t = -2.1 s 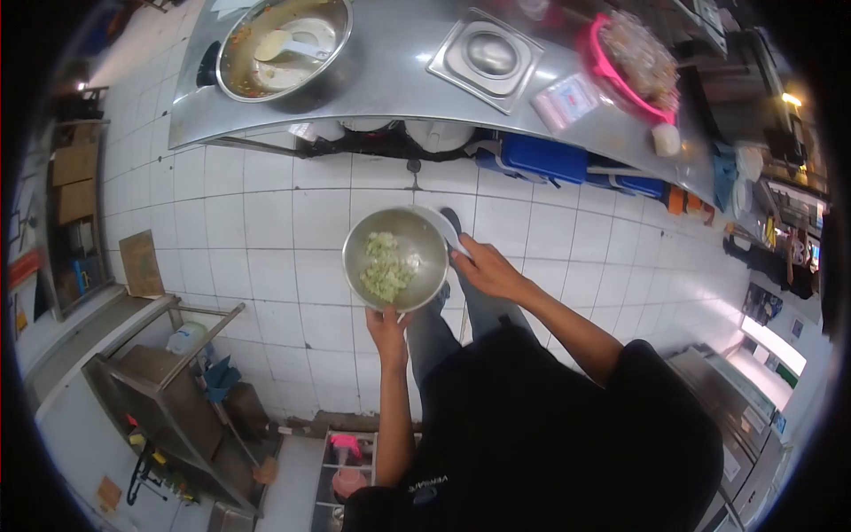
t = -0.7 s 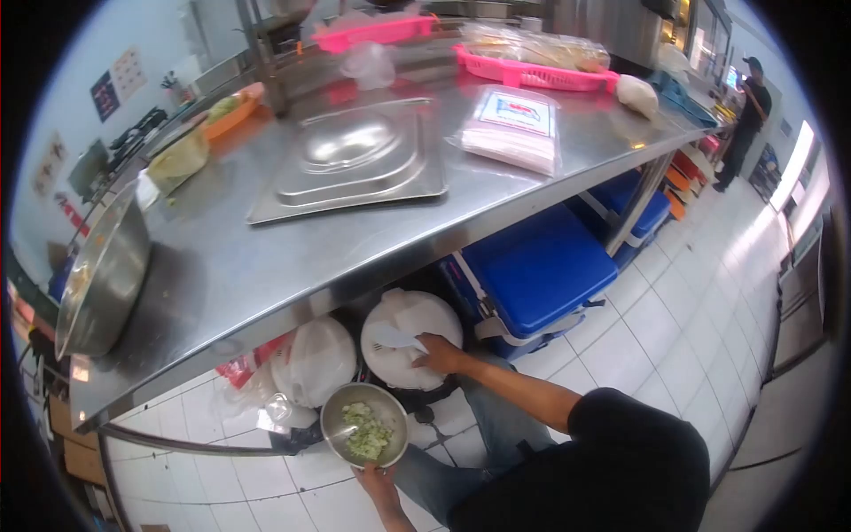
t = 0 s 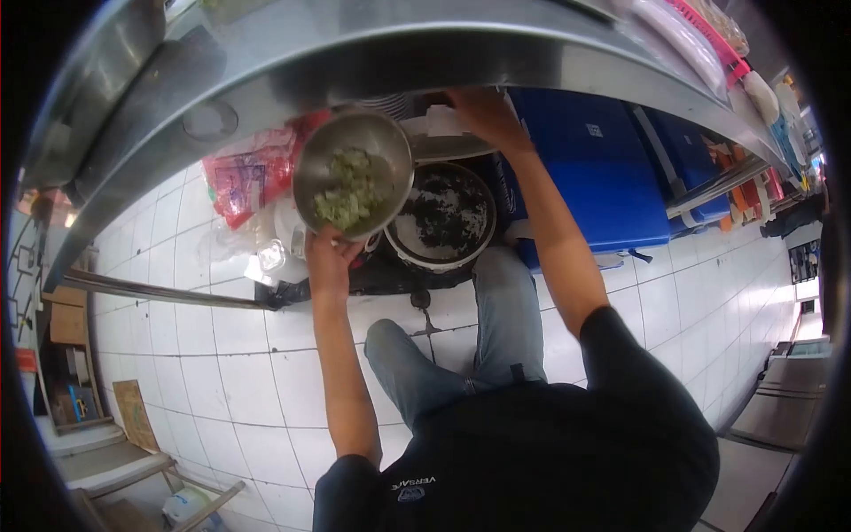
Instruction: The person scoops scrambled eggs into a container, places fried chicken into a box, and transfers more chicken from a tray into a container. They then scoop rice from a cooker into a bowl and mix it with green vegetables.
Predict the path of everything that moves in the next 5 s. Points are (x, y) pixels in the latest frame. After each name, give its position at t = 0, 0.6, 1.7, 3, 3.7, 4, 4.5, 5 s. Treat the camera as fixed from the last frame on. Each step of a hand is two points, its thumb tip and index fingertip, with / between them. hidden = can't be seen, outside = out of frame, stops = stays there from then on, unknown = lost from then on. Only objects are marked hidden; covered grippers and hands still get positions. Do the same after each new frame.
steel mixing bowl with green rice: (352, 174) (341, 187) (346, 235) (367, 292) (361, 293) (367, 286) (390, 246) (353, 289)
white plastic rice paddle: (436, 122) hidden (433, 119) (426, 222) (409, 233) (412, 237) (413, 230) (414, 220)
white hinged rice cooker lid: (445, 137) (433, 212) (435, 175) (422, 125) stops
left hand: (337, 229)/(331, 210) (320, 229)/(317, 214) (330, 276)/(323, 262) (353, 324)/(344, 313) (350, 327)/(346, 315) (360, 323)/(353, 304) (374, 286)/(370, 265) (345, 334)/(340, 314)
right hand: (447, 105)/(449, 93) (462, 214)/(471, 226) (428, 152)/(440, 148) (436, 218)/(440, 219) (425, 233)/(427, 231) (428, 234)/(432, 235) (437, 246)/(434, 246) (428, 222)/(437, 236)

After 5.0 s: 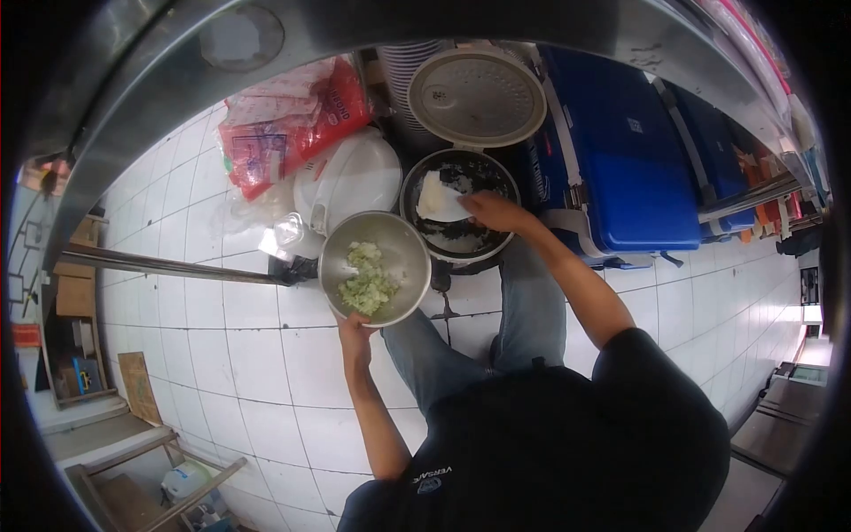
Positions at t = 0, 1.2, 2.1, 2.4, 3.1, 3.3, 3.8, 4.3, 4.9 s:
steel mixing bowl with green rice: (375, 269) (390, 284) (387, 282) stops
white plastic rice paddle: (445, 201) (469, 218) (449, 220) (421, 224) (447, 223) (440, 218) (423, 231) (491, 175) (440, 213)
left hand: (365, 316)/(359, 295) (387, 323)/(370, 305) (384, 323)/(366, 303) (384, 323)/(365, 301) (378, 319)/(361, 300) (377, 319)/(360, 299) (377, 321)/(374, 308) stops
right hand: (460, 203)/(468, 219) (467, 211)/(469, 212) (450, 211)/(455, 214) (436, 220)/(434, 214) (454, 220)/(453, 215) (447, 214)/(445, 208) (446, 235)/(437, 224) (477, 183)/(479, 182) (448, 216)/(446, 211)

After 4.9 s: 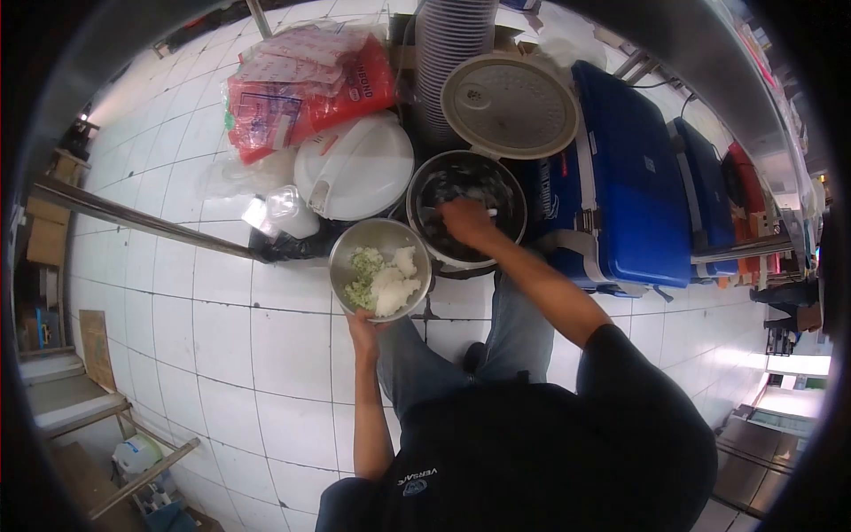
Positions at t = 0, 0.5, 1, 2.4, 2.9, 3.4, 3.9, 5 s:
steel mixing bowl with green rice: (380, 270) (382, 272) (384, 272) (374, 274) (376, 273) (378, 273) (565, 220) (661, 173)
white plastic rice paddle: (445, 213) (473, 187) (488, 217) (465, 195) (442, 221) (448, 207) (648, 229) (671, 171)
left hand: (366, 310)/(368, 298) (368, 311)/(364, 297) (371, 311)/(368, 295) (365, 318)/(356, 299) (366, 314)/(355, 295) (367, 317)/(364, 301) (542, 258)/(530, 229) (668, 251)/(655, 208)
right hand: (453, 217)/(451, 211) (475, 194)/(476, 193) (488, 218)/(484, 214) (469, 194)/(471, 190) (448, 218)/(450, 221) (468, 212)/(463, 212) (674, 258)/(677, 238) (713, 77)/(711, 71)

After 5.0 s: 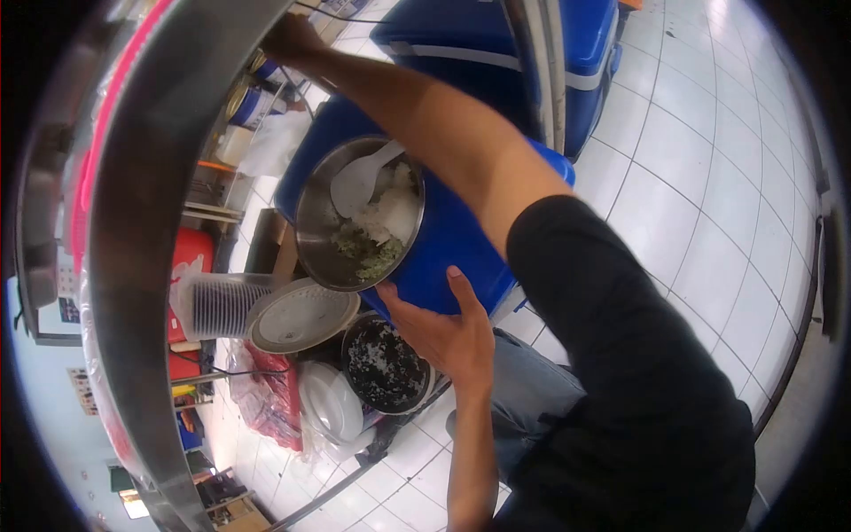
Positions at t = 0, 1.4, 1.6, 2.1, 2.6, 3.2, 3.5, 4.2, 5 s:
steel mixing bowl with green rice: (359, 213) (359, 213) (355, 212) (491, 474) outside (160, 489) (125, 456) stops
white plastic rice paddle: (363, 178) (363, 178) (363, 178) (485, 447) outside (130, 468) (114, 426) (84, 413) (116, 397)
rectangular steel pan lid: hidden (137, 421) (137, 421) (137, 421) (137, 421) (124, 339) (118, 329) stops
clear square container lid: hidden (120, 395) (120, 395) (120, 395) (120, 395) (120, 395) (120, 395) (107, 390) (107, 419)
left hand: (453, 270)/(380, 282) (386, 308)/(350, 307) (319, 275)/(319, 259) outside unknown
right hand: (252, 37)/(252, 31) (326, 131)/(326, 107) (422, 190)/(443, 200) (588, 468)/(573, 444) unknown

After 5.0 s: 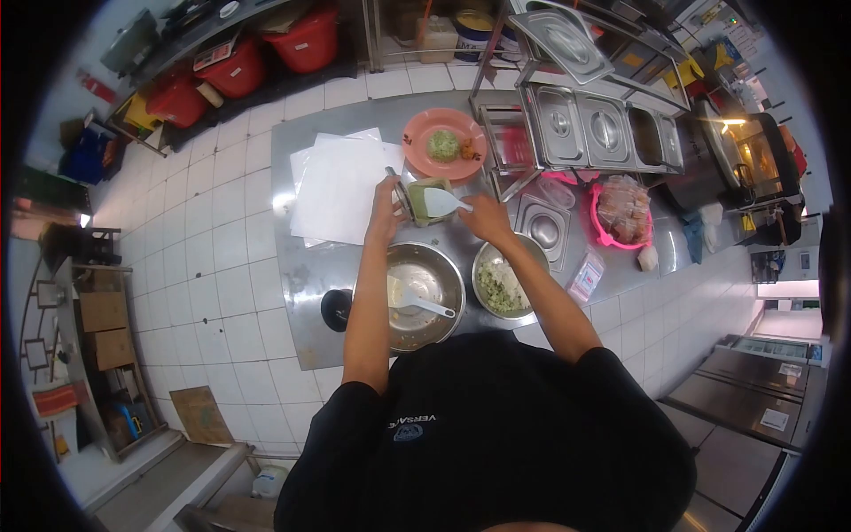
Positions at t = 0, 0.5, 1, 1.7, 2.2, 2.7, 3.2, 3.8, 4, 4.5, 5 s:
white plastic rice paddle: (445, 202) (457, 200) (495, 211) (547, 297) (552, 281) (542, 293) (547, 293) (525, 283) (536, 272) (517, 273) (535, 265)
clear square container lid: (399, 194) (404, 190) (421, 167) (445, 190) (439, 192) (443, 199) (440, 193) (433, 201) stops
left hand: (399, 186)/(395, 177) (406, 182)/(398, 174) (438, 171)/(409, 151) (462, 199)/(439, 170) (454, 198)/(431, 169) (459, 204)/(430, 176) (460, 196)/(427, 169) (480, 258)/(487, 239) (476, 258)/(481, 242) (483, 270)/(478, 254) (499, 298)/(488, 277)
right hand: (462, 211)/(464, 205) (476, 212)/(476, 205) (516, 232)/(516, 224) (562, 316)/(566, 308) (563, 302)/(567, 294) (556, 321)/(558, 311) (555, 321)/(559, 309) (531, 299)/(536, 297) (543, 284)/(545, 280) (530, 284)/(532, 278) (549, 286)/(549, 280)

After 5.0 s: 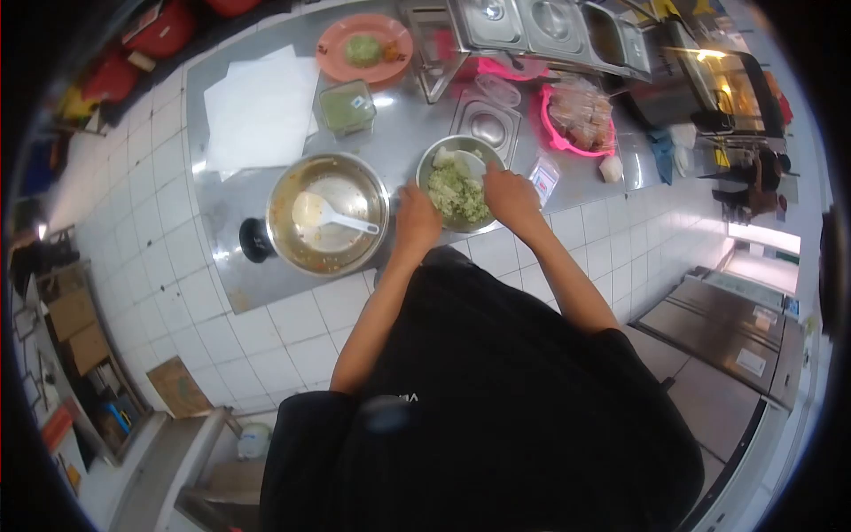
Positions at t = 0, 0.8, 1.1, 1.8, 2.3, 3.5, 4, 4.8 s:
white plastic rice paddle: (471, 165) (472, 178) (461, 177) (460, 177) (474, 161) (455, 176) (468, 186) (471, 188)
left hand: (429, 204)/(414, 181) (449, 218)/(434, 200) (452, 214)/(434, 196) (450, 217)/(435, 200) (450, 214)/(435, 194) (446, 220)/(424, 197) (447, 222)/(426, 203) (455, 221)/(444, 218)
right hand: (489, 188)/(490, 182) (493, 189)/(494, 185) (483, 198)/(485, 192) (479, 198)/(481, 192) (488, 177)/(492, 175) (464, 193)/(460, 183) (484, 199)/(483, 194) (474, 187)/(478, 192)

